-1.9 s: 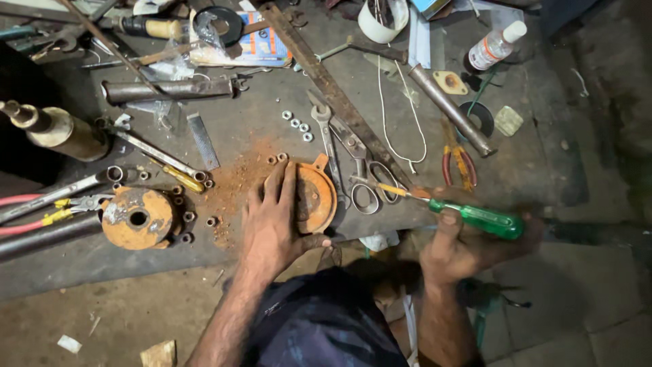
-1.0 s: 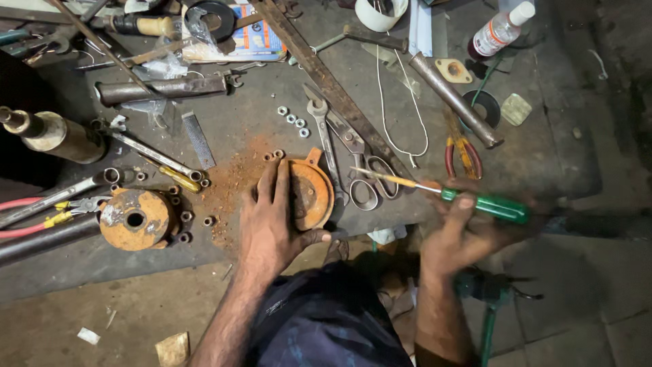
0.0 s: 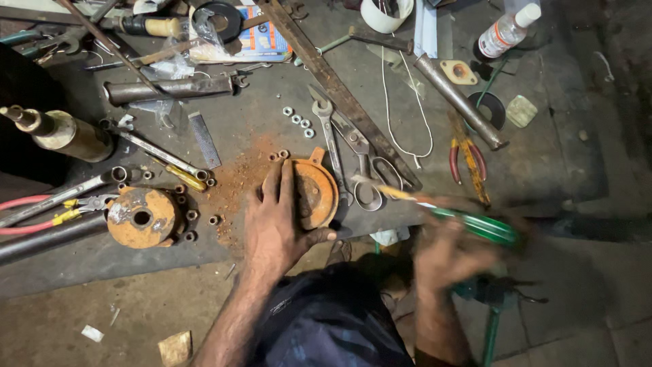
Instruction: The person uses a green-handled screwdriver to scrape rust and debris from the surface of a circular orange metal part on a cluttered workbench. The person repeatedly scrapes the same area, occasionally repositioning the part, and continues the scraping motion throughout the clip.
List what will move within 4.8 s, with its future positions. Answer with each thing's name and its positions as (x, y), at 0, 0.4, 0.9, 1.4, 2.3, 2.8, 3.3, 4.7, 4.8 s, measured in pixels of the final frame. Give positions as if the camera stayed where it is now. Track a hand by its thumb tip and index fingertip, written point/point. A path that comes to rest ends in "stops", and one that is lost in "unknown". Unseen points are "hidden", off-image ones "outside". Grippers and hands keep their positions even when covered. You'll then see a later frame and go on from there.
green-handled screwdriver: (450, 214) (397, 203) (439, 239) (391, 238) (418, 254) (399, 239) (394, 253) (411, 230) (433, 237)
left hand: (334, 243)/(284, 160) (332, 241)/(281, 159) (332, 240)/(283, 161) (330, 240)/(283, 160) (327, 241)/(283, 163) (321, 249)/(289, 162) (316, 255)/(297, 158) (315, 252)/(301, 162) (314, 254)/(302, 160)
right hand: (427, 209)/(478, 201) (415, 211)/(453, 194) (421, 231)/(469, 226) (384, 240)/(412, 243) (408, 258)/(421, 236) (404, 249)/(402, 228) (399, 249)/(395, 237) (420, 236)/(469, 237) (431, 237)/(479, 237)

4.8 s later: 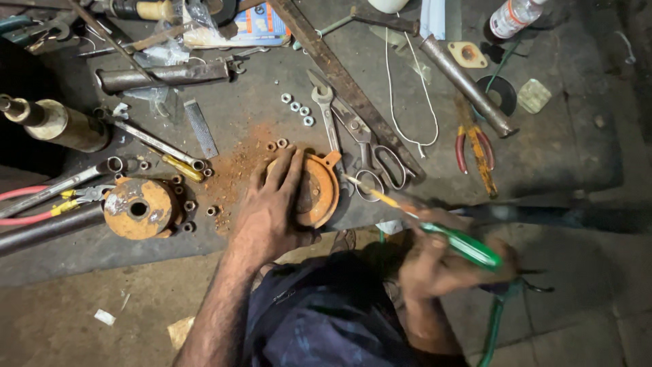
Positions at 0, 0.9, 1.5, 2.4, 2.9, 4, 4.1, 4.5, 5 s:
green-handled screwdriver: (434, 229) (446, 238) (442, 235) (460, 207) (437, 192) (421, 239) (423, 240) (425, 218) (430, 192)
left hand: (312, 245)/(298, 149) (293, 252)/(310, 155) (290, 252)/(310, 155) (288, 252)/(310, 157) (292, 241)/(308, 149) (317, 239)/(305, 142) (321, 238)/(302, 143) (319, 239)/(298, 148) (316, 239)/(297, 148)
right hand: (432, 229)/(484, 230) (433, 236)/(483, 230) (435, 232)/(488, 228) (452, 203)/(501, 194) (439, 190)/(488, 174) (427, 236)/(452, 230) (427, 241)/(459, 236) (433, 219)/(473, 210) (440, 186)/(478, 177)

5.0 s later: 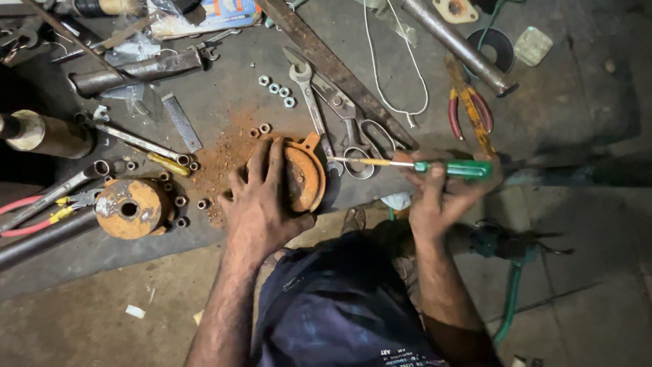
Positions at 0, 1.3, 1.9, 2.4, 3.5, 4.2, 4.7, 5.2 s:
green-handled screwdriver: (426, 167) (498, 199) (502, 201) (503, 199) (518, 193) (456, 190) (408, 197) (371, 195)
rusty orange circular metal part with tab: (297, 176) (300, 153) (312, 168) (310, 176) (297, 179) (275, 192) (271, 196) (268, 195)
left hand: (308, 227)/(278, 135) (298, 185)/(279, 155) (300, 205)/(293, 177) (315, 201)/(302, 170) (291, 207)/(280, 184) (261, 201)/(229, 167) (260, 204)/(230, 176) (261, 204)/(228, 175)
right hand: (435, 161)/(480, 146) (510, 201)/(542, 184) (518, 200)/(562, 191) (518, 200)/(561, 191) (524, 190)/(565, 183) (464, 190)/(512, 166) (418, 196)/(488, 174) (368, 199)/(433, 168)

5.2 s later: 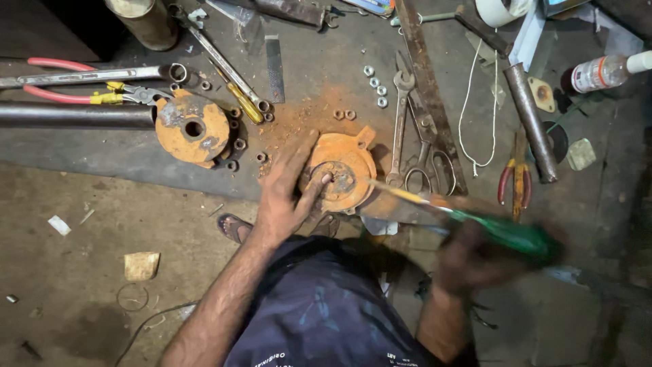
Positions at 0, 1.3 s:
green-handled screwdriver: (469, 218) (516, 207)
left hand: (326, 179)/(312, 137) (358, 208)/(332, 117)
right hand: (474, 221)/(539, 219) (515, 200)/(566, 193)

